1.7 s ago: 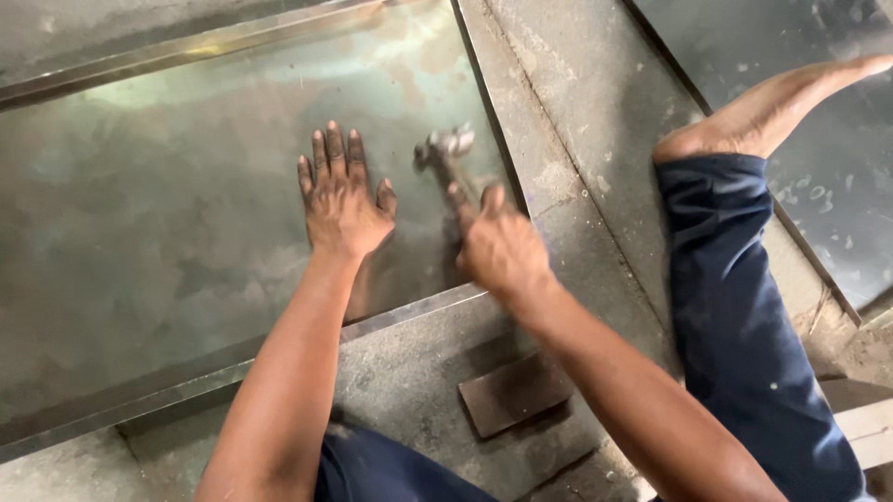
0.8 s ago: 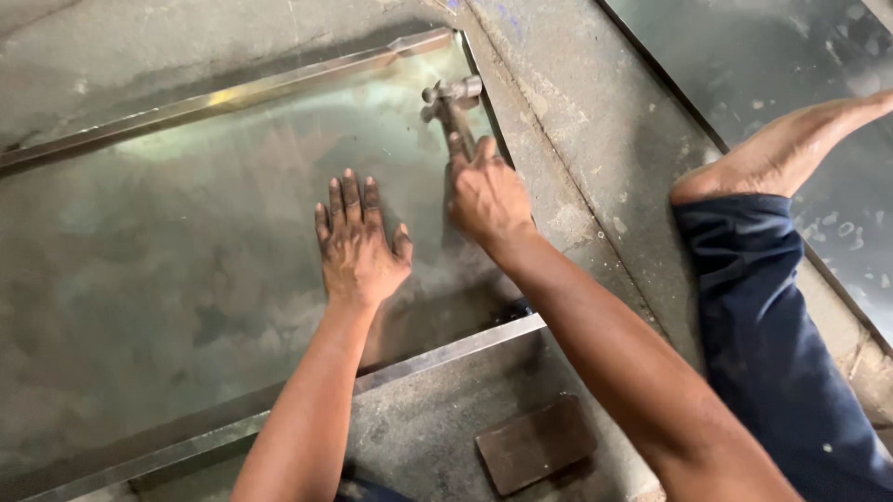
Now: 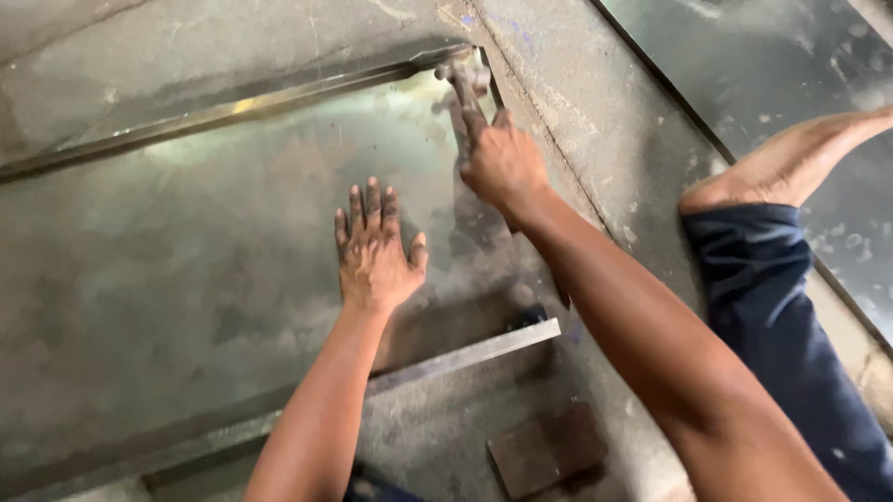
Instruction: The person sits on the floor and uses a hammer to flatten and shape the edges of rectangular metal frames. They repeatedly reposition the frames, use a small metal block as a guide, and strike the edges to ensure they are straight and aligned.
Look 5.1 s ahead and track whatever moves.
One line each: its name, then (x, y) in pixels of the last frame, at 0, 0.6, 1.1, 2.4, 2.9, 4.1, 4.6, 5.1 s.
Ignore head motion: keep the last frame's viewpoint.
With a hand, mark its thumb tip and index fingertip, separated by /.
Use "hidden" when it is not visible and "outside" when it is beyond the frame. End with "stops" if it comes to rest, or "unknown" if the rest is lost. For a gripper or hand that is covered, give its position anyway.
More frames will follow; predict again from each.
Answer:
ball-peen hammer with wooden handle: (473, 112) (489, 304) (430, 349) (593, 304) (599, 315) (555, 304) (437, 367) (418, 370)
rectangular sheet-metal frame with corner hinge: (230, 286) (150, 236) (137, 177) (165, 292) stops
small rusty metal block: (547, 450) (547, 450) (547, 450) (520, 420) (323, 364) (392, 266) (397, 248) (417, 257)
left hand: (417, 238)/(382, 188) (424, 357)/(383, 342) (334, 296)/(320, 282) (514, 429)/(508, 351) (338, 347)/(323, 331) (424, 207)/(396, 182) (397, 178)/(375, 181) (397, 192)/(383, 191)
right hand: (481, 157)/(466, 101) (497, 334)/(488, 291) (444, 368)/(429, 303) (591, 307)/(582, 292) (577, 313)/(574, 294) (542, 317)/(546, 286) (478, 412)/(438, 362) (430, 398)/(405, 356)

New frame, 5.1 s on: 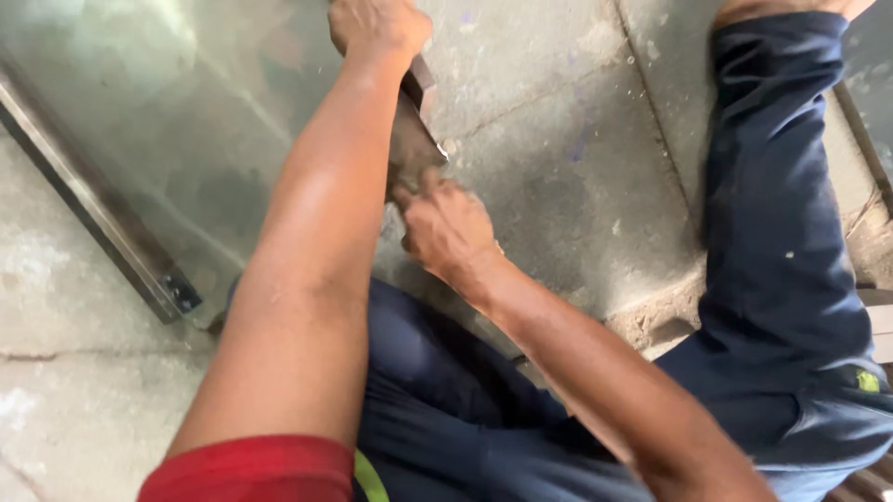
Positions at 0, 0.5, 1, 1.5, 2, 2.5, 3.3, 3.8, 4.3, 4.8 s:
ball-peen hammer with wooden handle: (407, 188) (409, 167) (418, 204) (441, 195) (438, 209) (534, 178) (514, 180) (516, 180) (514, 182) (529, 178)
small rusty metal block: (416, 72) (416, 72) (419, 84) (422, 79) (426, 85) (426, 90) (356, 142) (382, 146) (404, 150) (411, 146)
left hand: (402, 9)/(388, 9) (399, 14)/(386, 9) (407, 27)/(379, 0) (406, 22)/(378, 9) (407, 25)/(382, 5) (416, 39)/(381, 14) (344, 129)/(349, 80) (398, 178)/(369, 106) (409, 186)/(407, 126) (406, 188)/(418, 137)
right hand: (417, 217)/(396, 172) (429, 223)/(404, 165) (438, 242)/(413, 179) (444, 270)/(437, 197) (464, 268)/(443, 190) (551, 197)/(544, 152) (529, 179)/(508, 163) (533, 182)/(511, 164) (534, 182)/(519, 158) (535, 181)/(523, 153)

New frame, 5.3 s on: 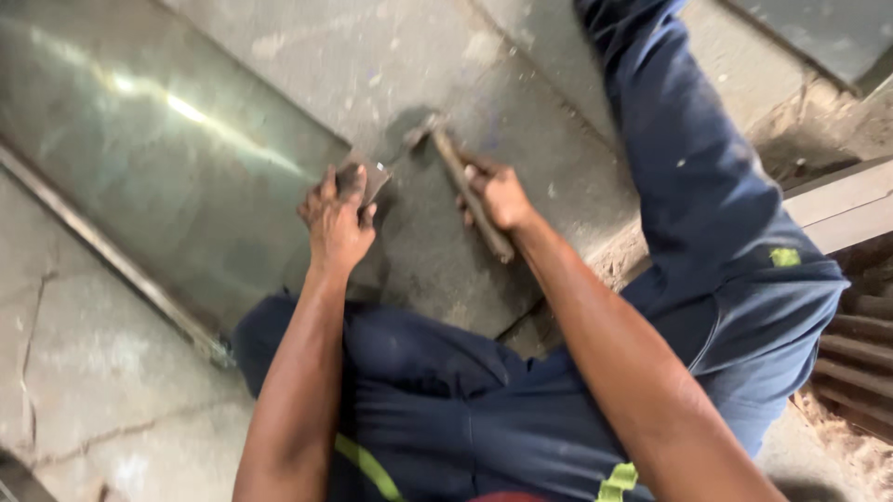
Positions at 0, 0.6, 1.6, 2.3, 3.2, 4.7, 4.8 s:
ball-peen hammer with wooden handle: (459, 181) (447, 188) (462, 159) (448, 152) (371, 205) (334, 151) (335, 152)
rectangular sheet-metal frame with corner hinge: (147, 139) (147, 139) (147, 139) (147, 139) (198, 215) (204, 177) (204, 177)
small rusty metal block: (357, 183) (349, 182) (344, 177) (475, 211) (491, 208) stops
left hand: (372, 208)/(361, 167) (371, 208)/(364, 167) (340, 210)/(305, 160) (422, 235)/(406, 199) (325, 210)/(306, 215) (331, 235)/(269, 168) (322, 230)/(277, 175)
right hand: (466, 166)/(455, 151) (453, 184)/(439, 170) (467, 161)/(459, 163) (452, 189)/(446, 130) (402, 235)/(365, 193) (364, 189)/(332, 144) (367, 189)/(331, 144)

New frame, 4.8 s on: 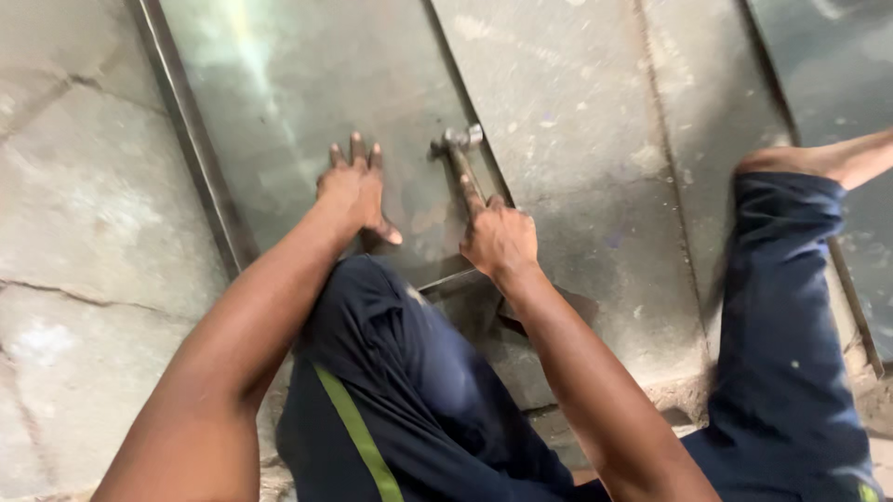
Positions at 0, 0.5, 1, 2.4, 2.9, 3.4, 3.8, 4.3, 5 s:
ball-peen hammer with wooden handle: (467, 181) (477, 308) (533, 331) (463, 277) (458, 232) (439, 206) (577, 296) (517, 341) (639, 308)
rectangular sheet-metal frame with corner hinge: (310, 105) (290, 99) (271, 115) (295, 161) (295, 161) (295, 161) (271, 145) (311, 148) (220, 68)
small rusty metal block: (565, 310) (565, 310) (538, 328) (644, 399) stops
left hand: (387, 234)/(370, 148) (338, 345)/(353, 298) (352, 353)/(366, 299) (362, 257)/(354, 143) (366, 255)/(357, 135) (365, 255)/(356, 134) (468, 158)/(424, 159) (473, 215)/(452, 171) (350, 150)/(310, 115)
right hand: (473, 233)/(468, 171) (470, 374)/(481, 301) (541, 373)/(558, 331) (473, 325)/(464, 271) (464, 287)/(461, 230) (448, 252)/(446, 191) (553, 325)/(574, 309) (510, 364)/(504, 345) (627, 318)/(616, 301)

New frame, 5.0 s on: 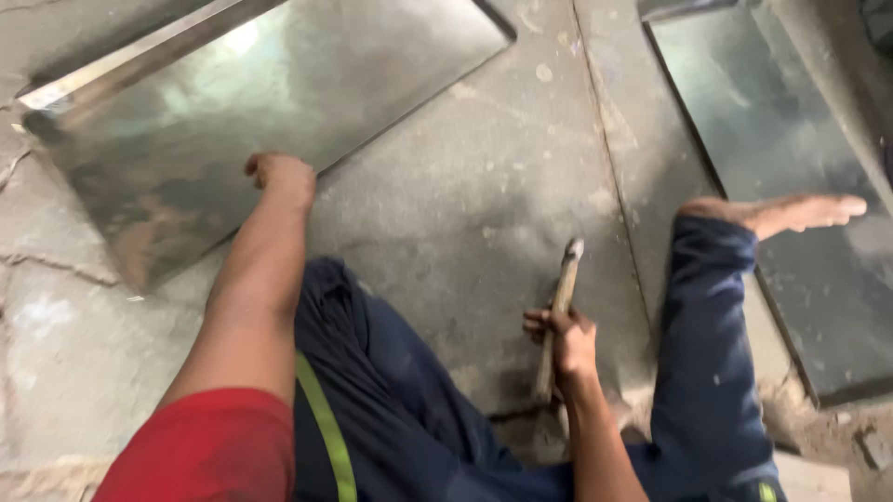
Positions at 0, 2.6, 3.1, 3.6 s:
ball-peen hammer with wooden handle: (561, 307) (433, 183) (457, 171) (511, 208)
rectangular sheet-metal frame with corner hinge: (265, 98) (307, 127) stops
right hand: (549, 312)/(546, 304) (456, 191)/(448, 169) (468, 184)/(476, 169) (524, 216)/(541, 219)

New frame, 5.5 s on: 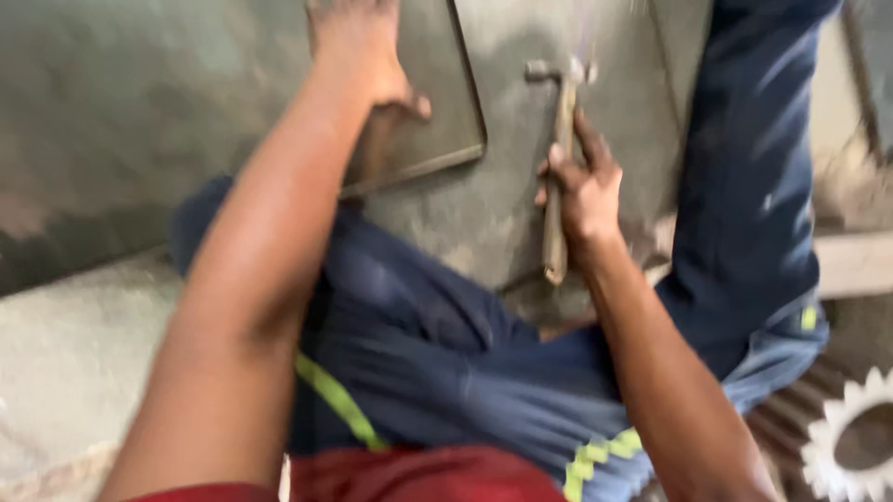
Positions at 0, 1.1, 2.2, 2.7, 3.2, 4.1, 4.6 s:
ball-peen hammer with wooden handle: (561, 153) outside outside (508, 19) (504, 53) (545, 101) (538, 146)
rectangular sheet-metal frame with corner hinge: (167, 91) (151, 54) stops
left hand: (424, 119)/outside (412, 59)/outside (410, 51)/outside (415, 46)/outside (416, 42)/outside (414, 16)/outside unknown
right hand: (545, 168)/(562, 128) outside outside (494, 7)/outside (491, 43)/outside (528, 107)/(555, 66) (536, 148)/(559, 107)

